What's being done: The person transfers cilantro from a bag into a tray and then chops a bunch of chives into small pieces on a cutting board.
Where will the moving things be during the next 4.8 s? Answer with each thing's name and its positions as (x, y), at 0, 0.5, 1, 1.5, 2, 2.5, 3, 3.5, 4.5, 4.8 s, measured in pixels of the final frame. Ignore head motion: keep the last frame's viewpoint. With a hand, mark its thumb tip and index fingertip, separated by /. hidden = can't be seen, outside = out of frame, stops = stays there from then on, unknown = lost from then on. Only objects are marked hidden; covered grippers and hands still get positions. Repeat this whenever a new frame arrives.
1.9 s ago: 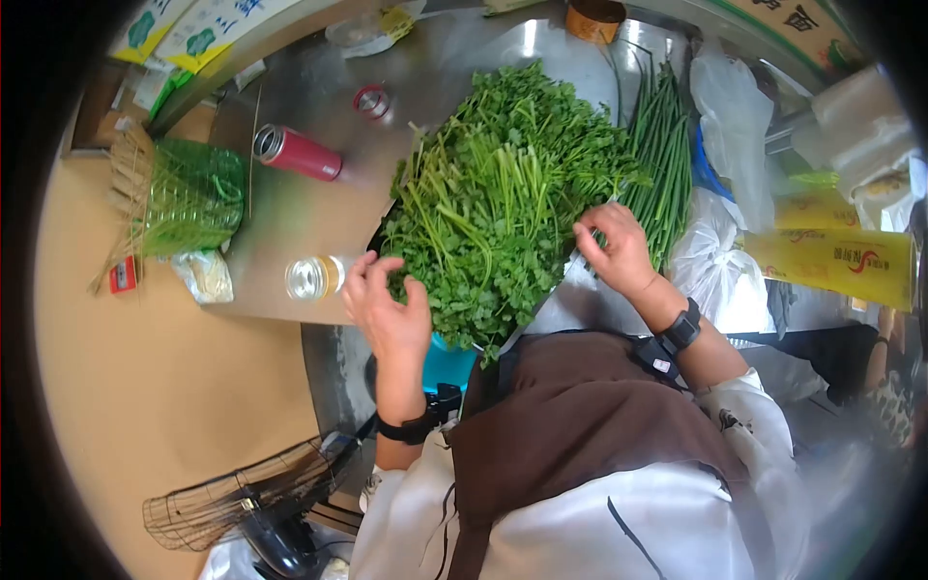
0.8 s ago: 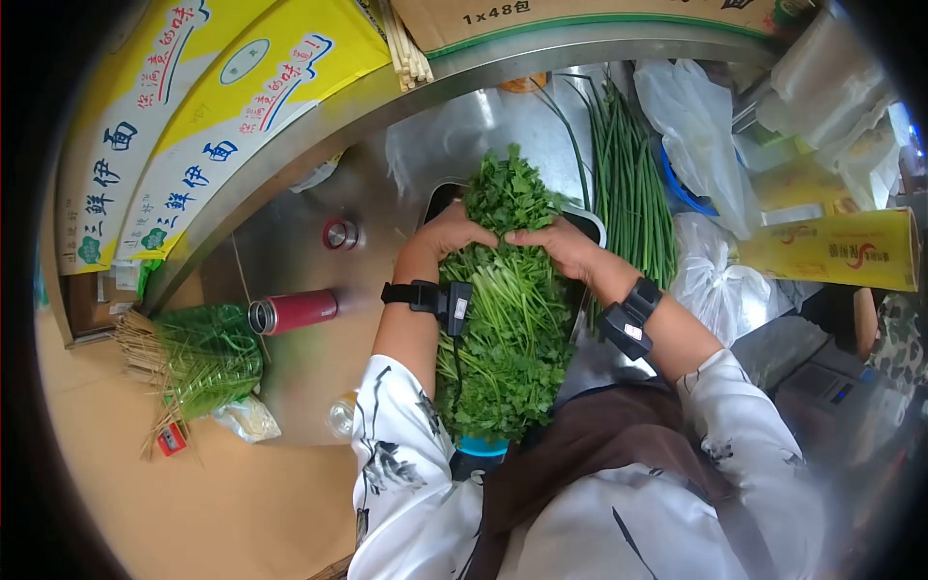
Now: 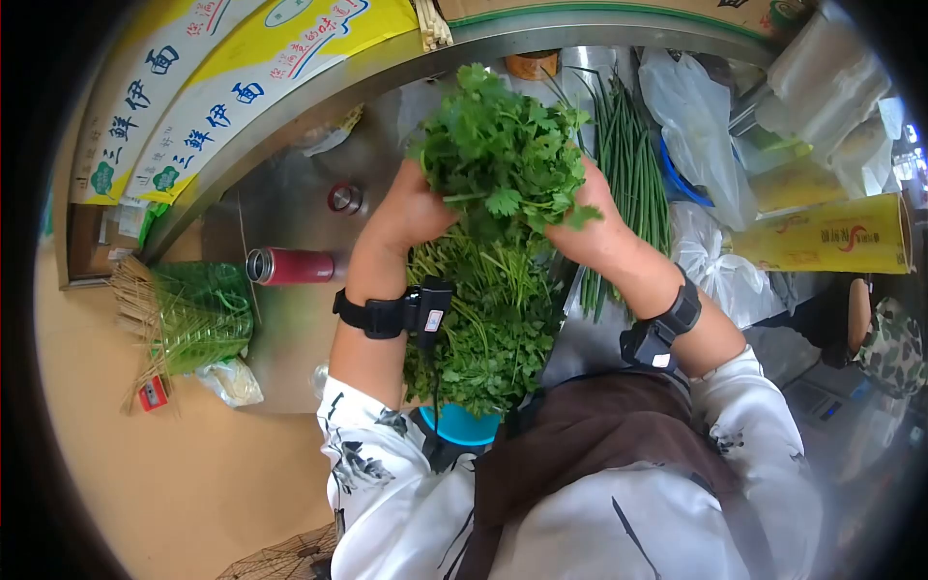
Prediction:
bunch of cilantro: (499, 152) (498, 116) (492, 184) stops
bunch of green chives: (629, 177) (629, 177) (629, 177) (629, 177) (637, 199) (636, 193) (670, 179) (777, 193) (793, 278) (820, 302)
single chive stalk: hidden hidden hidden hidden hidden hidden hidden hidden (627, 278) (641, 298)
cilantro sprig: hidden hidden hidden hidden hidden hidden hidden (677, 252) (667, 346) (722, 366)
left hand: (483, 192)/(480, 147) (455, 112)/(503, 99) (384, 179)/(391, 179) (417, 211)/(376, 189) (619, 142)/(589, 155) (627, 131)/(623, 156) (649, 143)/(626, 152) (584, 265)/(575, 236) (621, 296)/(614, 284) (583, 332)/(582, 322)
right hand: (513, 204)/(506, 155) (478, 211)/(508, 136) (432, 243)/(473, 183) (540, 258)/(531, 217) (657, 186)/(669, 184) (632, 167)/(623, 182) (655, 177)/(647, 162) (735, 200)/(736, 165) (794, 264)/(797, 234) (820, 291)/(827, 256)

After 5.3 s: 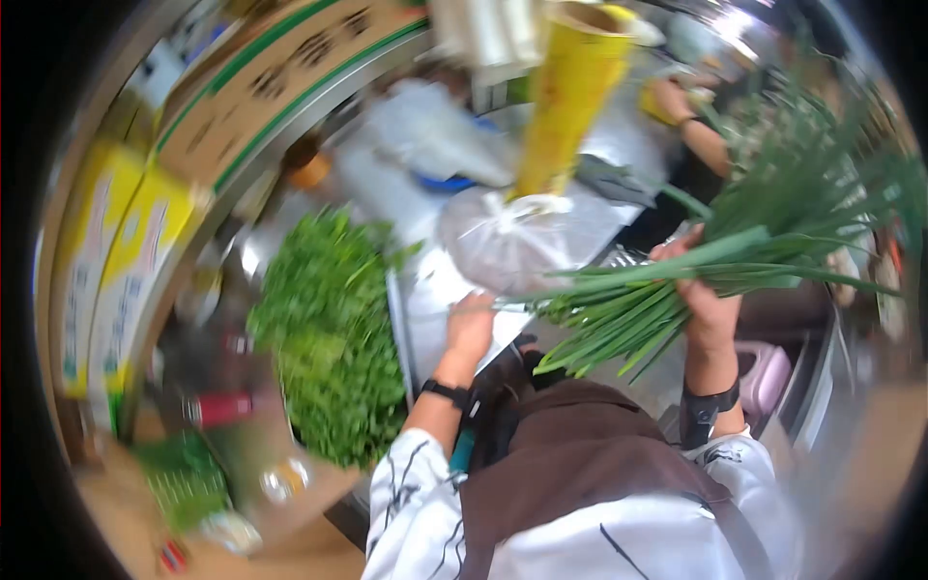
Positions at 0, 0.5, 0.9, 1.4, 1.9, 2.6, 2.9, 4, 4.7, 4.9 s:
bunch of green chives: (710, 264) (808, 386) (815, 461) (804, 523) (764, 507) (775, 524) (778, 509) (761, 516) (754, 513) (749, 512)
single chive stalk: (500, 304) (577, 314) (640, 322) (765, 368) (788, 377) (774, 519) hidden hidden hidden hidden
cilantro sprig: (548, 309) (689, 367) (762, 437) hidden hidden (725, 554) stops
left hand: (493, 311)/(489, 307) (483, 310)/(479, 308) (652, 302)/(651, 308) (769, 365)/(767, 367) (791, 379)/(790, 380) (778, 517)/(778, 516) (772, 530)/(770, 528) (802, 466)/(802, 464) (785, 494)/(784, 496) (774, 493)/(776, 491)
right hand: (675, 271)/(683, 236) (795, 383)/(803, 365) (807, 452)/(809, 446) (797, 523)/(802, 527) (760, 500)/(772, 501) (759, 534)/(765, 539) (760, 538)/(766, 540) (749, 529)/(755, 529) (770, 507)/(769, 507) (771, 500)/(769, 500)

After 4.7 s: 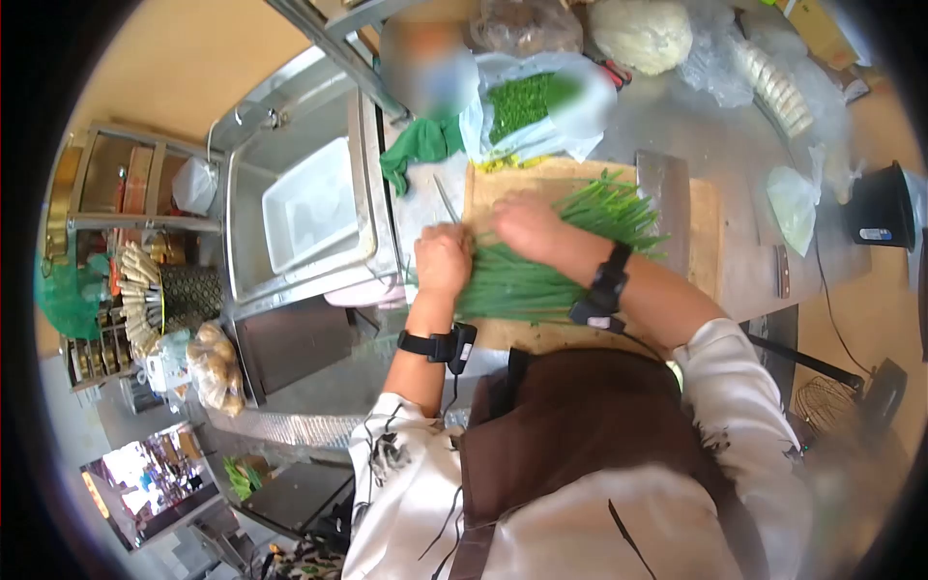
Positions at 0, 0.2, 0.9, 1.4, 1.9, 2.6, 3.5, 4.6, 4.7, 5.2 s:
bunch of green chives: (539, 264) (539, 257) (500, 273) (507, 272) (545, 260) (579, 266) (590, 269) (595, 264) (594, 272) (572, 270)
cleaver with wooden handle: (664, 210) (664, 210) (664, 210) (664, 210) (664, 210) (666, 222) (695, 242) (712, 245) (722, 255) (650, 257)
cilantro sprig: (609, 186) (609, 186) (609, 186) (609, 186) (609, 186) (609, 186) (618, 209) (693, 147) stops
left hand: (462, 238)/(464, 231) (475, 242)/(469, 240) (393, 236)/(394, 234) (344, 271)/(345, 266) (356, 280)/(333, 259) (599, 317)/(611, 233) (637, 219)/(613, 213) (608, 296)/(617, 220) (601, 319)/(622, 238) (610, 305)/(623, 226)
right hand: (503, 234)/(504, 234) (489, 237)/(491, 237) (495, 232)/(497, 225) (515, 280)/(511, 262) (596, 269)/(592, 250) (682, 304)/(694, 293) (711, 320)/(725, 298) (718, 330)/(732, 308) (725, 335)/(739, 313) (681, 345)/(689, 324)

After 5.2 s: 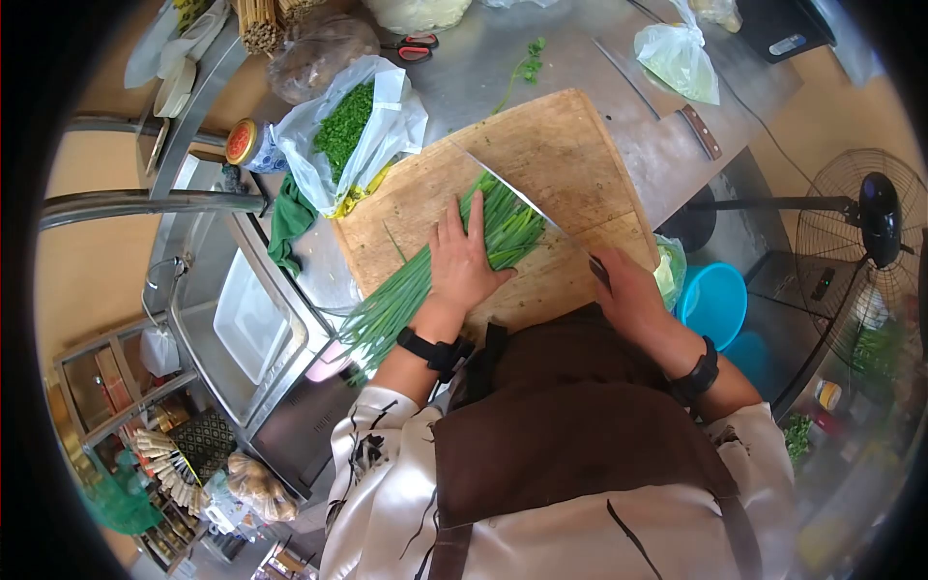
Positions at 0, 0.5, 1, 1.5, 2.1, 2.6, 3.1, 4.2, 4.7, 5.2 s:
bunch of green chives: (452, 264) (454, 272) (444, 267) (439, 266) (444, 271) (468, 264) (450, 266) (469, 270) (439, 279) (462, 265)
cleaver with wooden handle: (525, 206) (524, 210) (581, 164) stops
left hand: (511, 274)/(475, 194) (507, 278)/(465, 200) (508, 266)/(458, 191) (475, 245)/(425, 192) (434, 221)/(425, 207) (467, 184)/(456, 184) (396, 215)/(390, 215) (511, 251)/(488, 244) (510, 249)/(486, 242) (470, 260)/(423, 224)
right hand: (601, 279)/(596, 254) (594, 278)/(590, 255) (623, 229)/(627, 216) (596, 245)/(596, 224) (523, 240)/(513, 232) (526, 265)/(542, 277) (461, 188)/(467, 173) (505, 248)/(505, 248) (517, 252)/(510, 248) (516, 260)/(520, 245)

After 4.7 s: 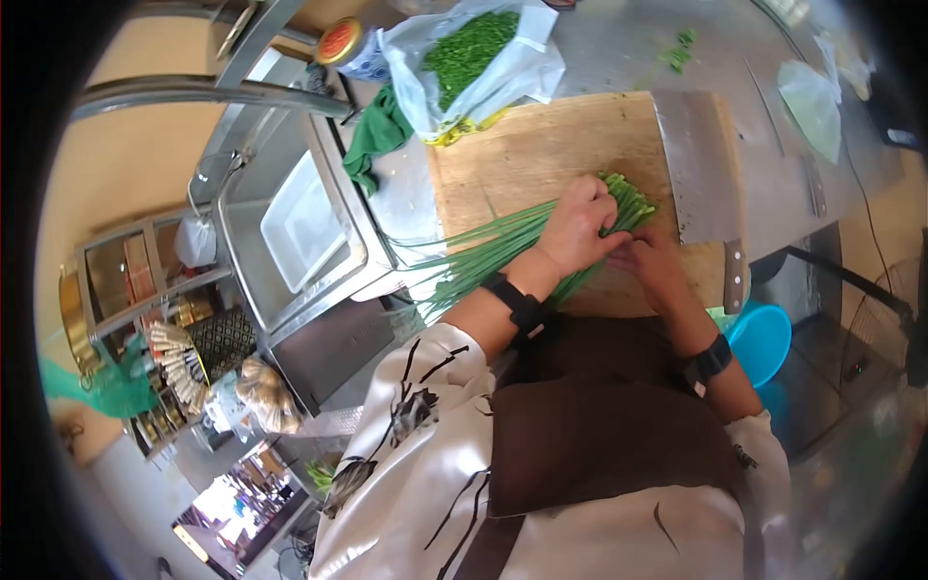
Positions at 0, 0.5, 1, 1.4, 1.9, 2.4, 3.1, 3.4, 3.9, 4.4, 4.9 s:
bunch of green chives: (536, 244) (565, 237) (578, 248) (574, 267) (574, 267) (590, 243) (547, 241) (554, 245) (550, 249) (548, 250) (558, 239)
smaller bunch of green chives: hidden hidden (551, 208) (479, 194) (617, 66) (770, 88) (762, 135) stops
cleaver with wooden handle: (699, 174) (699, 174) (699, 174) (699, 174) (699, 174) (699, 174) (694, 168) (695, 173) (672, 182) (641, 188) (638, 198)
left hand: (623, 238)/(604, 224) (579, 236)/(538, 181) (563, 220)/(563, 197) (500, 197)/(500, 167) (704, 98)/(682, 60) (612, 228)/(555, 153) (601, 261)/(580, 188) (612, 267)/(583, 185) (620, 257)/(587, 183) (624, 250)/(613, 191) (628, 245)/(618, 233)
right hand: (626, 242)/(617, 235) (625, 252)/(628, 234) (623, 254)/(620, 234) (637, 273)/(642, 265) (600, 200)/(612, 109) (770, 110)/(775, 103) (730, 233)/(744, 204) (723, 268)/(740, 244) (715, 269)/(718, 248) (699, 277)/(705, 265) (693, 281)/(698, 270)

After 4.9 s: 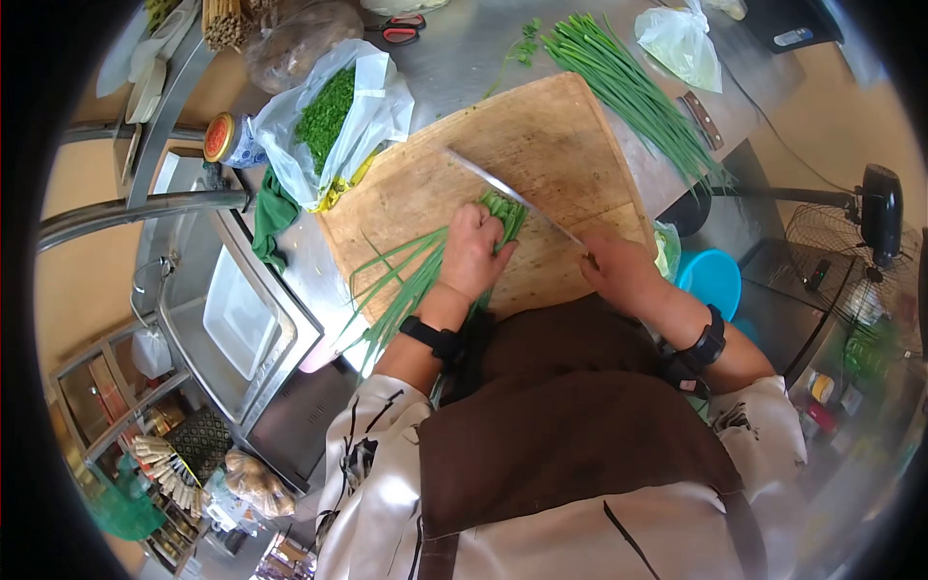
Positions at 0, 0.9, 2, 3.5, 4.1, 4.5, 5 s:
bunch of green chives: (447, 264) (441, 268) (435, 271) (432, 277) stops
cleaver with wooden handle: (516, 199) (492, 206) (481, 211) (500, 218) (480, 211) (512, 221) (507, 226)
right hand: (583, 260)/(587, 248) (576, 251)/(575, 239) (570, 246)/(564, 237) (582, 252)/(585, 250) (558, 246)/(569, 246) (583, 258)/(594, 258) (582, 258)/(593, 258)

